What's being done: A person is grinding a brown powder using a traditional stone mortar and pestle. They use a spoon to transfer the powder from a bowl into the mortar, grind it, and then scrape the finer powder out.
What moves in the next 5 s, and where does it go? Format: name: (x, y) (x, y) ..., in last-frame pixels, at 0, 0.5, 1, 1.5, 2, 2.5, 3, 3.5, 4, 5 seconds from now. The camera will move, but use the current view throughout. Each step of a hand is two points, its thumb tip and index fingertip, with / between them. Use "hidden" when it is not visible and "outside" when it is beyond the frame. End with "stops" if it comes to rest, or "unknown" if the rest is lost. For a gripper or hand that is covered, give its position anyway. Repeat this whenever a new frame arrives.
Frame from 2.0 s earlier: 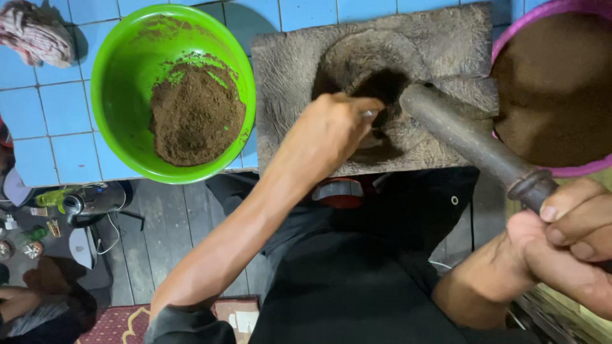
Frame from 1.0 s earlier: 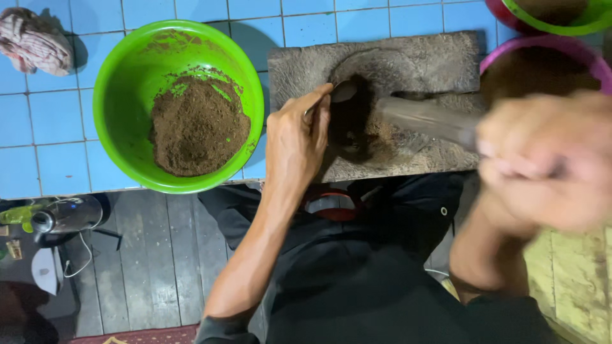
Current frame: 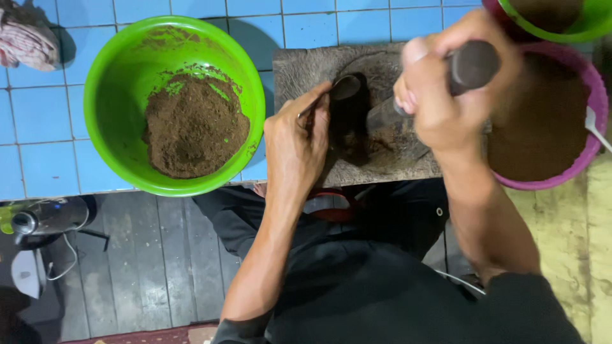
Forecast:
left hand: (324, 102)/(331, 86) (323, 99)/(331, 85) (324, 104)/(330, 89) (322, 102)/(329, 86) (339, 113)/(362, 89) (384, 136)/(393, 127) (357, 110)/(370, 99) (352, 147)/(353, 132) (357, 115)/(363, 119) (327, 100)/(335, 87)
right hand: (415, 38)/(434, 67) (426, 37)/(440, 67) (409, 59)/(416, 112) (572, 136)/(477, 148) (469, 184)/(528, 190) (513, 180)/(539, 244) (515, 193)/(557, 258) (585, 213)/(565, 243) (611, 265)/(561, 258) outside/(513, 136)

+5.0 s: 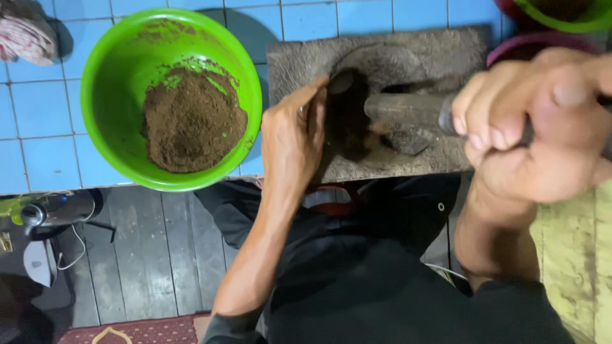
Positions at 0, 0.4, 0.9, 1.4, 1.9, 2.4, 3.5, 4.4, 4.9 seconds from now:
left hand: (320, 96)/(328, 82) (320, 99)/(330, 80) (317, 98)/(325, 82) (318, 95)/(326, 78) (319, 92)/(326, 77) (320, 95)/(328, 79) (328, 96)/(334, 81) (351, 98)/(358, 108) (367, 135)/(365, 146)
right hand: (611, 156)/(508, 136) (547, 62)/(495, 119) (451, 35)/(434, 79) (431, 62)/(444, 84) (449, 49)/(447, 70) (540, 96)/(510, 136) (493, 106)/(490, 121) (529, 209)/(562, 259) (525, 200)/(555, 252)

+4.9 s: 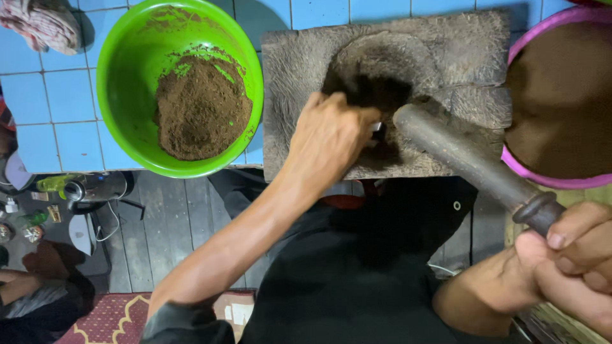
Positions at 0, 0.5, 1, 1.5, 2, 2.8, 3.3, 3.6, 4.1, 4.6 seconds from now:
left hand: (363, 129)/(360, 140) (372, 86)/(355, 108) (359, 88)/(372, 99) (369, 133)/(373, 131) (370, 107)/(361, 125) (354, 84)/(353, 102) (353, 88)/(367, 78) (341, 104)/(352, 86) (327, 86)/(335, 71) (323, 80)/(330, 65)
right hand: (537, 208)/(567, 269) (580, 221)/(587, 272) (534, 213)/(587, 272) (536, 214)/(552, 268) outside/(577, 261) outside/(589, 259) (590, 298)/(579, 271) (520, 205)/(544, 254) (453, 66)/(455, 83) (422, 31)/(424, 59)

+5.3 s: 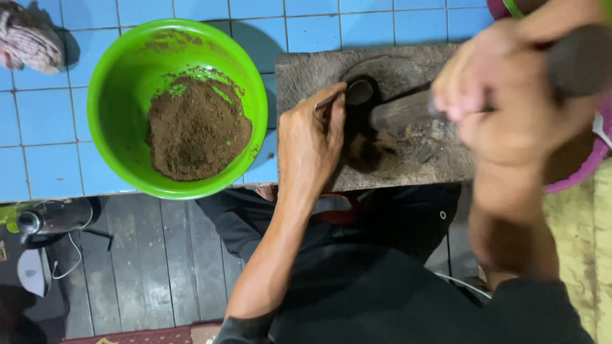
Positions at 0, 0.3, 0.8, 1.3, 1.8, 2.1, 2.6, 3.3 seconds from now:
left hand: (339, 96)/(345, 82) (338, 96)/(344, 82) (339, 96)/(344, 84) (331, 92)/(337, 82) (371, 137)/(373, 122) (388, 123)/(391, 113) (371, 117)/(366, 129) (378, 102)/(358, 113)
right hand: (495, 34)/(476, 86) (430, 37)/(449, 55) (433, 44)/(448, 67) outside/(601, 187) (611, 189)/(596, 207) outside/(596, 210) outside/(584, 233) outside/(585, 235)

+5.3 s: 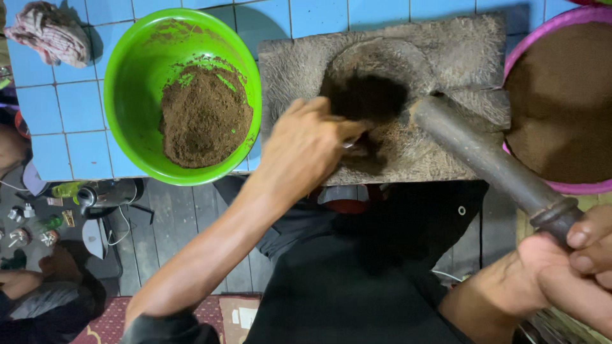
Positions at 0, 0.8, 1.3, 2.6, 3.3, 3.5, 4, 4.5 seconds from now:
left hand: (351, 149)/(354, 130) (374, 132)/(381, 117) (334, 99)/(351, 94) (334, 112)/(349, 99) (317, 86)/(325, 71) (315, 82)/(322, 66) stops
right hand: outside/(587, 275) outside/(600, 279) outside/(605, 273) outside/(610, 266) (423, 53)/(432, 77) (430, 63)/(423, 54) (465, 62)/(421, 86) (462, 53)/(475, 88)

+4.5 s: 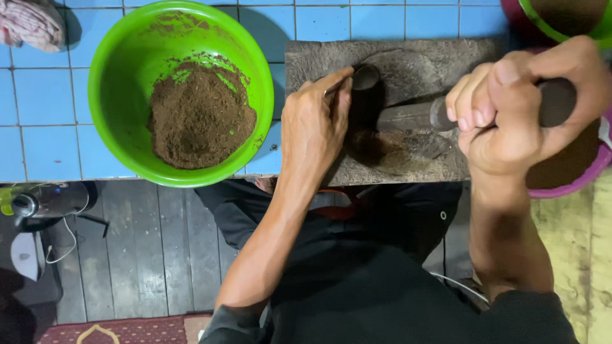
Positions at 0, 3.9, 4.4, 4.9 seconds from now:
left hand: (347, 86)/(353, 71) (407, 132)/(409, 126) (380, 97)/(373, 112) (396, 98)/(399, 97)

